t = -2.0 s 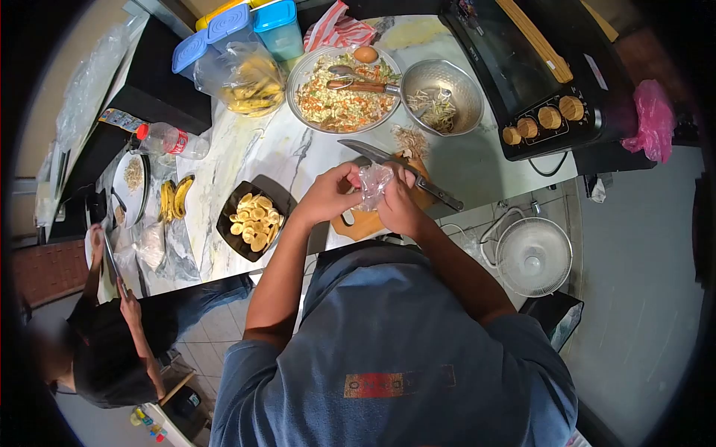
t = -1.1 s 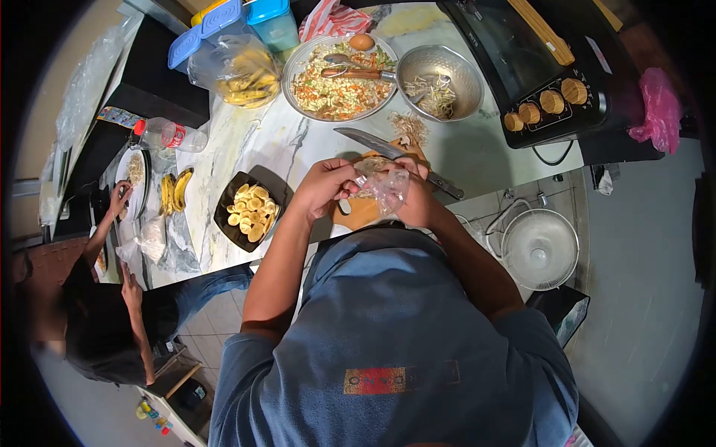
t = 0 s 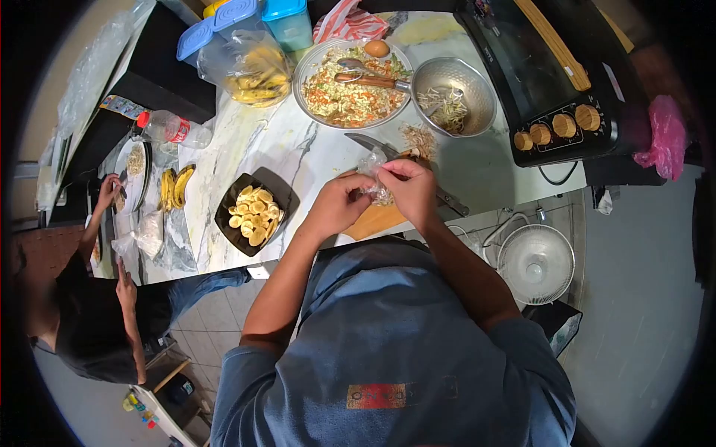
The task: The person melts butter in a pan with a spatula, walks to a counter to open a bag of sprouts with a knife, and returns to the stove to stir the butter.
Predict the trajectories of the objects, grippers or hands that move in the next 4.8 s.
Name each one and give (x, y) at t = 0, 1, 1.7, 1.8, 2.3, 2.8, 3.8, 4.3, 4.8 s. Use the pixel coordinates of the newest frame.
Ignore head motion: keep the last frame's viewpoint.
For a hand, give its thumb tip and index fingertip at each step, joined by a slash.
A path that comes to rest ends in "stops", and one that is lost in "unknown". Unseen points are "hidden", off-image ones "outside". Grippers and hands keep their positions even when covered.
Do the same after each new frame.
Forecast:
left hand: (366, 199)/(372, 190) (356, 180)/(347, 171) (359, 179)/(358, 179) (359, 178)/(358, 177) (360, 177)/(358, 169) (359, 175)/(359, 168) (361, 174)/(361, 170) (359, 176)/(357, 170) (367, 183)/(364, 180)
right hand: (379, 172)/(383, 167) (372, 177)/(376, 166) (377, 176)/(375, 161) (378, 177)/(373, 159) (376, 170)/(367, 162) (376, 168)/(376, 139) (375, 171)/(373, 144) (380, 177)/(363, 154) (380, 175)/(371, 155)

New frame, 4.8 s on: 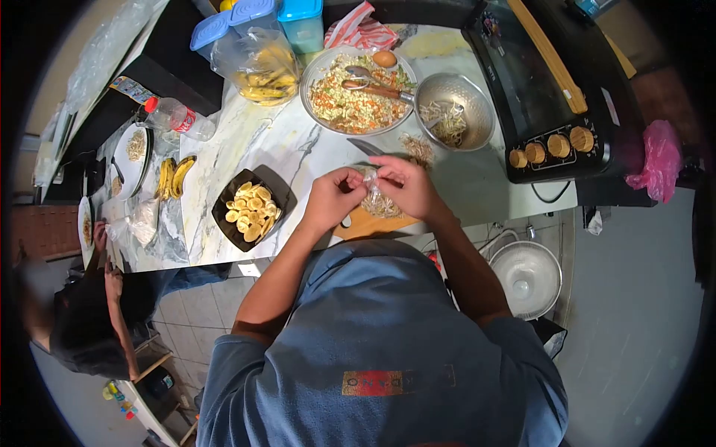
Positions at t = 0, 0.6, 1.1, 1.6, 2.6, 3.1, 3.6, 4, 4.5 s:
clear plastic bag of bean sprouts: (377, 198) (374, 199) (371, 199) (367, 201) (366, 198) (387, 204) (450, 191) (486, 177) (486, 182)
left hand: (365, 188)/(363, 185) (365, 187)/(366, 179) (362, 170)/(353, 178) (371, 178)/(365, 185) (328, 143)/(329, 161) (338, 134)/(341, 155) (396, 131)/(401, 136) (401, 153)/(401, 151) (424, 173)/(425, 169)
right hand: (379, 182)/(372, 162) (382, 187)/(383, 179) (379, 186)/(374, 173) (373, 197)/(372, 191) (378, 198)/(376, 195) (404, 204)/(399, 194) (475, 199)/(471, 190) (501, 189)/(509, 179) (500, 234)/(508, 229)

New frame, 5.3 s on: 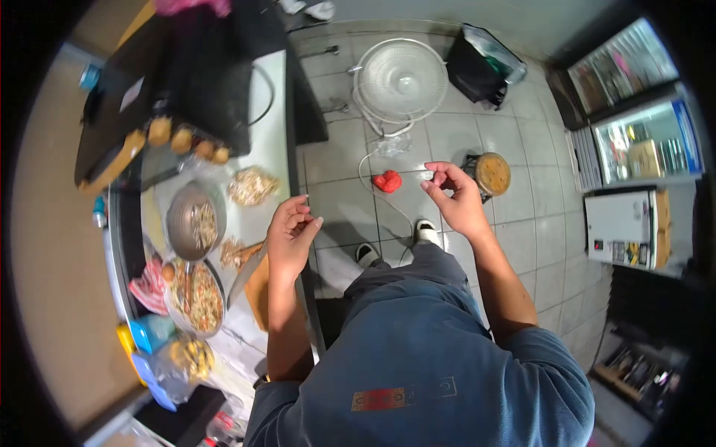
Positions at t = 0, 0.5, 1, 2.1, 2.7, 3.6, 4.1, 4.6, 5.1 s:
left hand: (317, 221)/(305, 197) (545, 194)/(549, 182) (621, 258)/(623, 257) (597, 392)/(596, 394) (561, 446)/outside outside outside outside outside
right hand: (427, 184)/(428, 168) (585, 240)/(589, 233) (613, 313)/(612, 312) (576, 418)/(573, 422) outside outside outside outside outside

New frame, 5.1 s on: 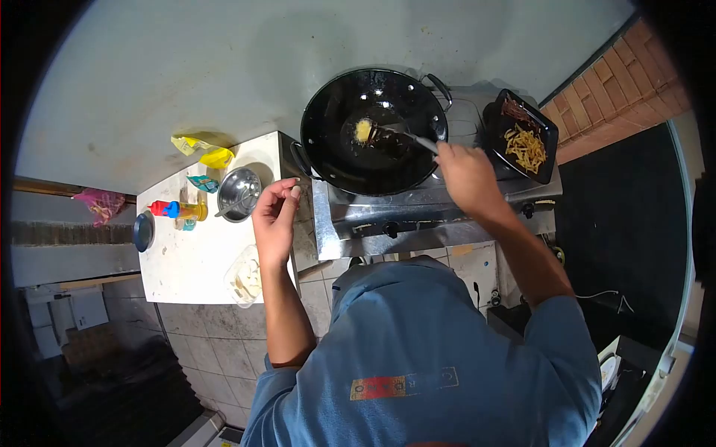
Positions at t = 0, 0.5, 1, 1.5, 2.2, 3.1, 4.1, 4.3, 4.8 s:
slotted metal spatula: (407, 136) (405, 106) (397, 118) (396, 125) (395, 109) (403, 109) (397, 128) (405, 118) (402, 116)
yellow lump of butter: (364, 131) (361, 127) (359, 128) (368, 139) (345, 144) stops
left hand: (296, 192)/(294, 183) (269, 199)/(269, 190) (271, 205)/(269, 196) (274, 206)/(275, 198) (267, 206)/(267, 198) (275, 205)/(274, 198) unknown
right hand: (440, 158)/(446, 158) (430, 94)/(445, 101) (430, 99)/(442, 107) (415, 122)/(428, 125) (416, 113)/(429, 120) (417, 112)/(428, 115) (415, 128)/(427, 137) (419, 118)/(429, 125) (418, 114)/(430, 122)

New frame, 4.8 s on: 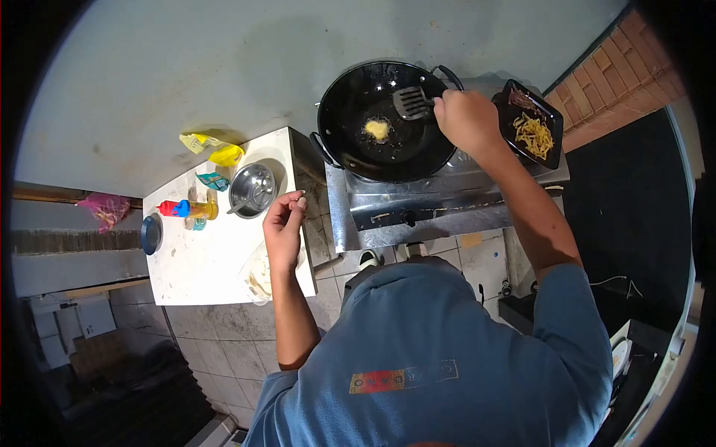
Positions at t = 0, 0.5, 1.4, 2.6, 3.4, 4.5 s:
slotted metal spatula: (422, 103) (421, 108) (412, 99) (413, 107) (416, 117) (416, 111)
left hand: (302, 202)/(302, 194) (310, 195)/(310, 189) (317, 143)/(316, 155) stops
right hand: (438, 101)/(448, 109) (435, 102)/(444, 113) (428, 99)/(438, 109) (442, 110)/(450, 118) (446, 134)/(445, 121) (452, 133)/(447, 118)

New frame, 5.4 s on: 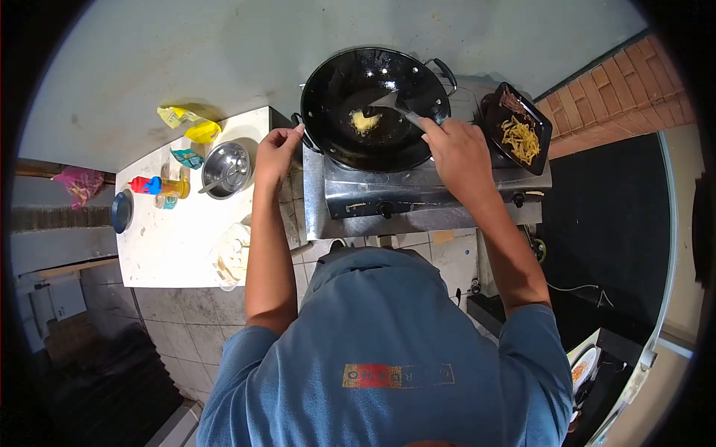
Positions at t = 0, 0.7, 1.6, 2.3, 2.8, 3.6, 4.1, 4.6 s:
slotted metal spatula: (399, 108) (413, 72) (401, 74) (412, 82) (410, 91) (421, 101) (429, 107) (423, 110)
right hand: (429, 139)/(428, 125) (443, 90)/(453, 92) (434, 64)/(435, 62) (447, 64)/(445, 64) (448, 75)/(445, 72) (449, 104)/(445, 95) (460, 110)/(455, 103) (452, 112)/(447, 102)

